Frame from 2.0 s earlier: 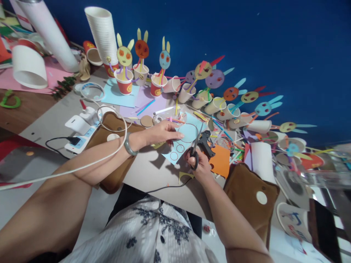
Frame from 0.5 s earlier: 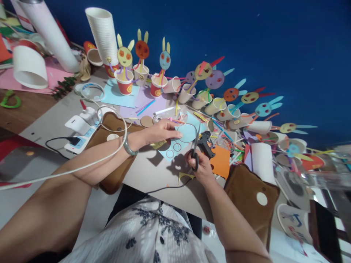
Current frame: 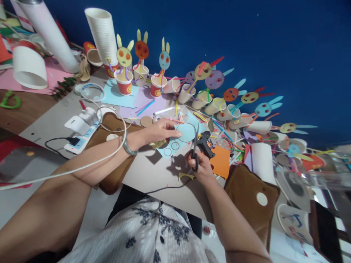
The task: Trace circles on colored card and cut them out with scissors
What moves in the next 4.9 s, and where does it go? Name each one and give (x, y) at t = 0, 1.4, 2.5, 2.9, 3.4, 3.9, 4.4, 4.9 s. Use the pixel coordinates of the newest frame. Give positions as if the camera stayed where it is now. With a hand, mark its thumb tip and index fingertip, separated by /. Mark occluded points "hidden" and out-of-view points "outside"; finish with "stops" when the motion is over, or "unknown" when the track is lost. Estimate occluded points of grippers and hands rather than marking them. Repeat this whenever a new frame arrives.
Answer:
left hand: (183, 135)/(179, 139) (183, 137)/(178, 141) (183, 136)/(179, 139) (183, 136)/(180, 138) (183, 135)/(180, 137) (182, 137)/(180, 139) (182, 139)/(172, 140) (182, 138)/(172, 140)

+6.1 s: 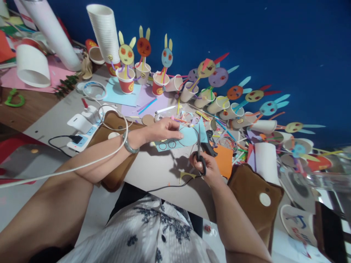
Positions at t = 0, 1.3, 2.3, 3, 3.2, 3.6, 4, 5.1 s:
left hand: (184, 137)/(178, 139) (184, 136)/(175, 137) (184, 138)/(171, 137) stops

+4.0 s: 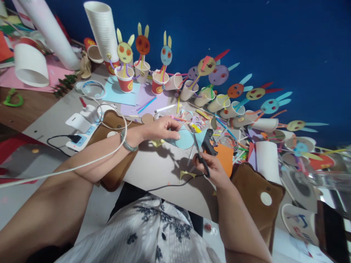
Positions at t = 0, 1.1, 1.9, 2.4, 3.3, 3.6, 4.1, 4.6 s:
black-handled scissors: (199, 153) (197, 152) (203, 146) (208, 142) (229, 148) (215, 149) (204, 153) (197, 156)
light blue card with traced circles: (184, 139) (181, 138) (184, 136) (186, 151) (195, 138) (186, 141) (183, 128) (185, 131)
left hand: (181, 138)/(171, 136) (177, 136)/(169, 135) (180, 135)/(173, 134) (180, 149)/(175, 149) (197, 164)/(194, 151) (196, 158)/(189, 155) (189, 138)/(185, 142) (191, 140)/(186, 146)
right hand: (194, 164)/(199, 167) (195, 165)/(199, 169) (196, 156)/(201, 164) (196, 150)/(196, 153) (207, 148)/(211, 149) (194, 153)/(198, 154) (191, 162)/(192, 155) (187, 167)/(190, 166)

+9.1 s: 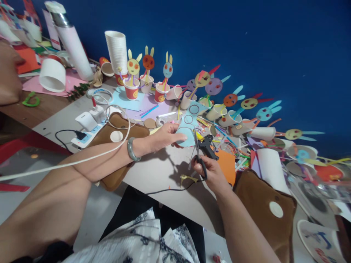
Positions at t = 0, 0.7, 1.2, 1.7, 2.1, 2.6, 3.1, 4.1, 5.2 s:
light blue card with traced circles: (189, 126) (191, 127) (192, 128) (191, 127) (191, 127) (194, 131) (195, 133) (198, 133) (199, 133)
left hand: (187, 138)/(184, 141) (188, 141)/(185, 144) (188, 142)/(186, 146) (188, 142)/(186, 146) (188, 141)/(186, 145) (187, 146)/(185, 149) (187, 148)/(185, 151) (187, 147)/(184, 150) (187, 145)/(185, 147)

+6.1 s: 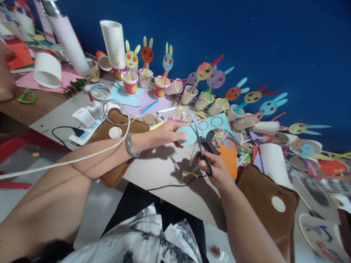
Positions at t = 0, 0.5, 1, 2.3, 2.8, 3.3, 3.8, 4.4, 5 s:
light blue card with traced circles: (203, 128) (204, 129) (204, 129) (203, 138) stops
left hand: (189, 139)/(186, 142) (188, 138)/(188, 140) (188, 138)/(187, 140) (194, 140)/(185, 143) (198, 143)/(186, 145) (199, 143)/(186, 145) (198, 143)/(187, 144) (197, 142)/(186, 144) (194, 141)/(186, 144)

